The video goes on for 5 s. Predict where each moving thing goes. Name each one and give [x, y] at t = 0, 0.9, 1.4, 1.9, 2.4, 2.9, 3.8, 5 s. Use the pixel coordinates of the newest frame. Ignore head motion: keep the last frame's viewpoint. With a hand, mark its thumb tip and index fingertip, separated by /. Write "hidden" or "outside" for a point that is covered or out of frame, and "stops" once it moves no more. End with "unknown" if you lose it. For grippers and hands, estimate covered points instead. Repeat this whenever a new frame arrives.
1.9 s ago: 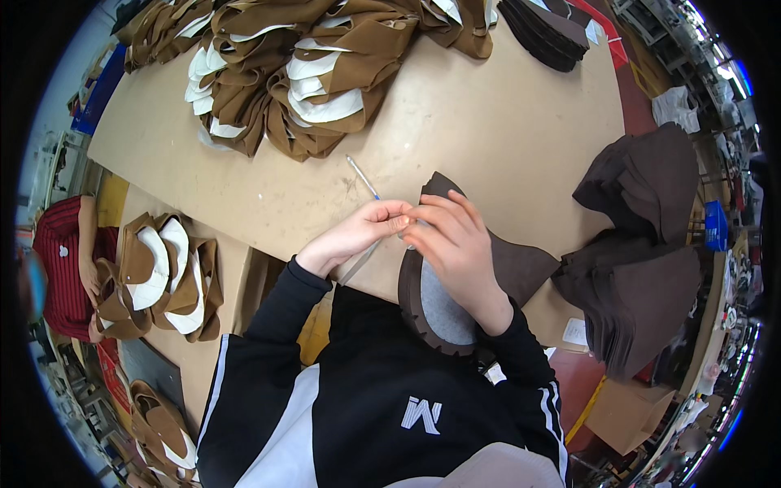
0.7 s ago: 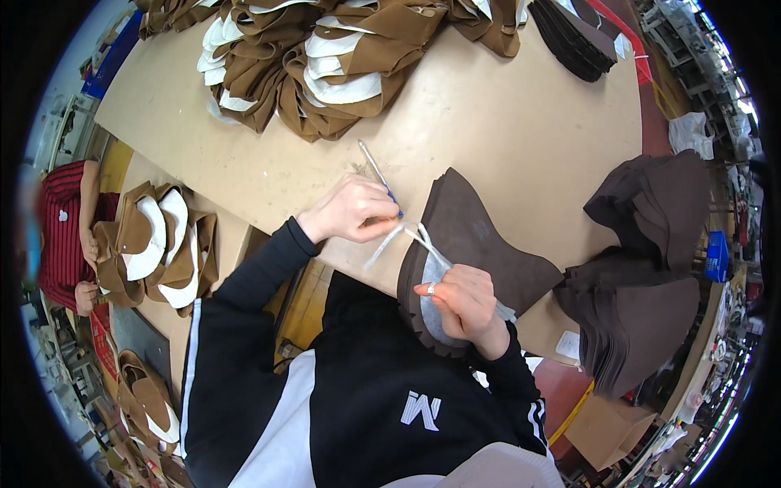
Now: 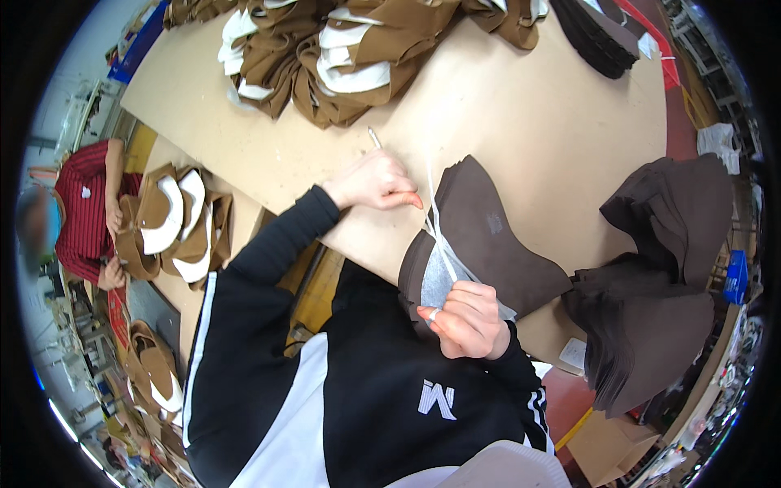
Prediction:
pale gray tying strip: [437, 237] [429, 232] [422, 228] [425, 233] [421, 237] [415, 239] [419, 242] [406, 224]
left hand: [416, 209]/[395, 194] [420, 229]/[433, 236] [417, 232]/[430, 235] [414, 241]/[415, 234] [415, 246]/[418, 248] [404, 239]/[420, 241] [388, 210]/[393, 206] [264, 349]/[374, 357]
right hand: [423, 309]/[435, 314] [492, 180]/[481, 190] [431, 242]/[432, 232] [430, 248]/[430, 240] [423, 246]/[428, 236] [419, 256]/[420, 249] [442, 279]/[451, 279] [454, 323]/[447, 299]

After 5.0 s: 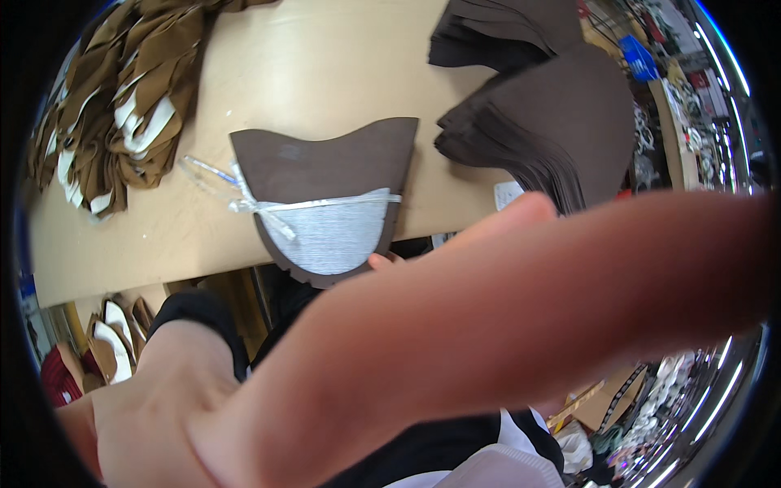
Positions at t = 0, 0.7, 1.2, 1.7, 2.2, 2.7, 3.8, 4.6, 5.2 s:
stack of dark brown shoe uppers with gray lining: [326, 195] [335, 221] [334, 229] [504, 240] [527, 303] [540, 319] [569, 215] [537, 240] [537, 240]
pale gray tying strip: [262, 206] [280, 266] [285, 272] [472, 262] [533, 288] [528, 297] [590, 194] [536, 240] [536, 240]
yellow paper slip: hidden hidden hidden hidden hidden hidden hidden [392, 478] [343, 463]
left hand: [116, 359]/[184, 313] [99, 426]/[111, 379] [235, 235]/[226, 197] [394, 207]/[382, 157] [439, 279]/[474, 300] [479, 312]/[492, 324] [351, 210]/[362, 205] [412, 266]/[425, 268] [414, 262]/[426, 267]
right hand: [367, 255]/[353, 241] [397, 262]/[394, 236] [350, 288]/[390, 237] [500, 292]/[512, 241] [494, 317]/[496, 268] [499, 354]/[500, 315] [533, 227]/[525, 217] [500, 317]/[506, 317] [350, 478]/outside

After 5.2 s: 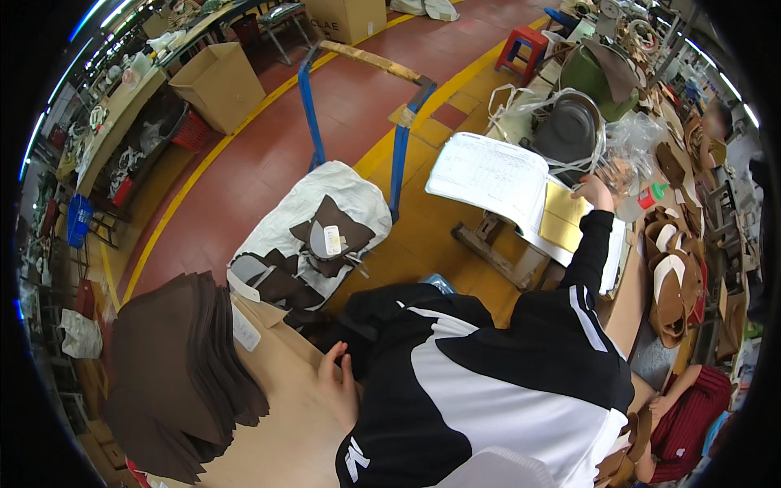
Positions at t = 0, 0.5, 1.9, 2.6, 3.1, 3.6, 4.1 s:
blue and clear ballpoint pen: hidden hidden outside [271, 465] [295, 479] [297, 481] [301, 484]
yellow paper slip: [563, 216] [555, 205] outside [323, 486] outside stops
left hand: [346, 357]/[341, 345] [337, 362]/[332, 351] [418, 482]/outside [341, 481]/[325, 487] [334, 486]/[329, 487] stops
right hand: [573, 196]/[580, 177] [563, 195]/[568, 197] outside [287, 475]/[290, 477] [316, 474]/[305, 466] [321, 476]/[312, 468] [325, 477]/[316, 468]

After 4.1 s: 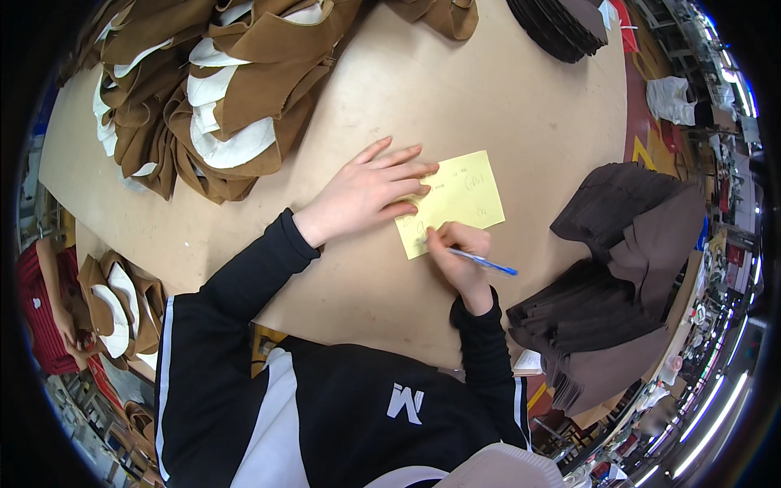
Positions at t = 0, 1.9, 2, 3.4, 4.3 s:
blue and clear ballpoint pen: [476, 259] [474, 234] [474, 233] [657, 385] [696, 345]
left hand: [412, 211]/[417, 193] [407, 211]/[413, 193] [406, 211]/[413, 193] [390, 180]/[402, 164] [396, 190]/[415, 170]
right hand: [431, 227]/[448, 247] [444, 206]/[455, 224] [443, 207]/[455, 225] [676, 379]/[674, 340] [713, 342]/[711, 300]

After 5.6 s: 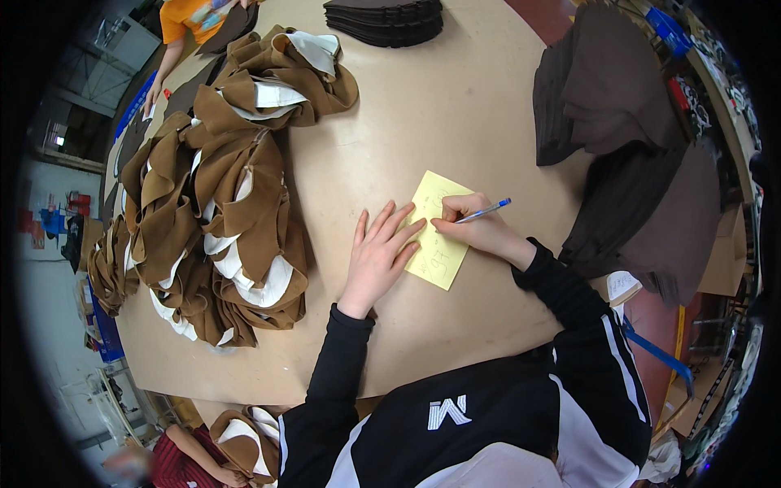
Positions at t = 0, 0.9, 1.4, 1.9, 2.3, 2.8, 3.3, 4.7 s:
blue and clear ballpoint pen: [478, 213] [479, 207] [479, 206] [479, 205] [479, 204] [481, 207] [440, 185] [461, 191]
yellow paper slip: [437, 231] [437, 231] [437, 231] [437, 231] [437, 231] [437, 231] [421, 224] [626, 266]
right hand: [436, 223]/[455, 227] [443, 218]/[463, 216] [443, 216]/[463, 215] [444, 213]/[464, 213] [443, 210]/[463, 211] [445, 210]/[464, 211] [444, 193]/[456, 182] [616, 269]/[619, 266]

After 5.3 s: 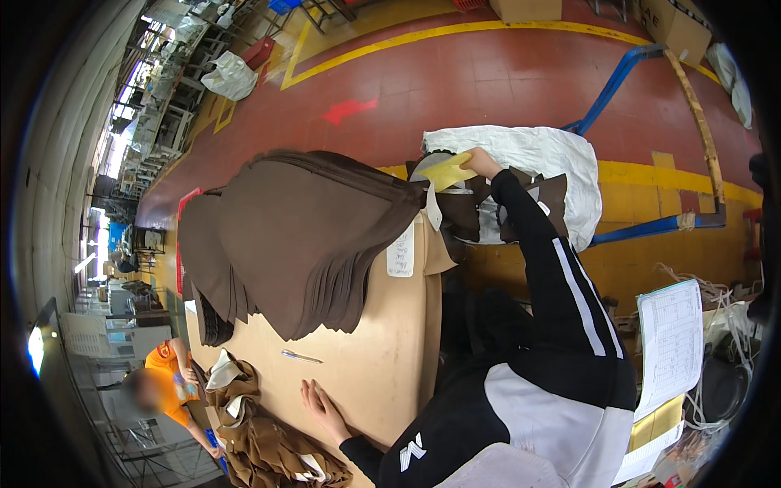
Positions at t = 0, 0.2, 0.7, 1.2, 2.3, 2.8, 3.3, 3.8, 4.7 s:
right hand: [467, 169]/[465, 161] [467, 168]/[467, 158] [478, 167]/[476, 155] [471, 173]/[470, 163] [457, 226]/[443, 206] [458, 217]/[449, 204] [459, 213]/[453, 204] [480, 206]/[473, 193] [396, 273]/[389, 257]

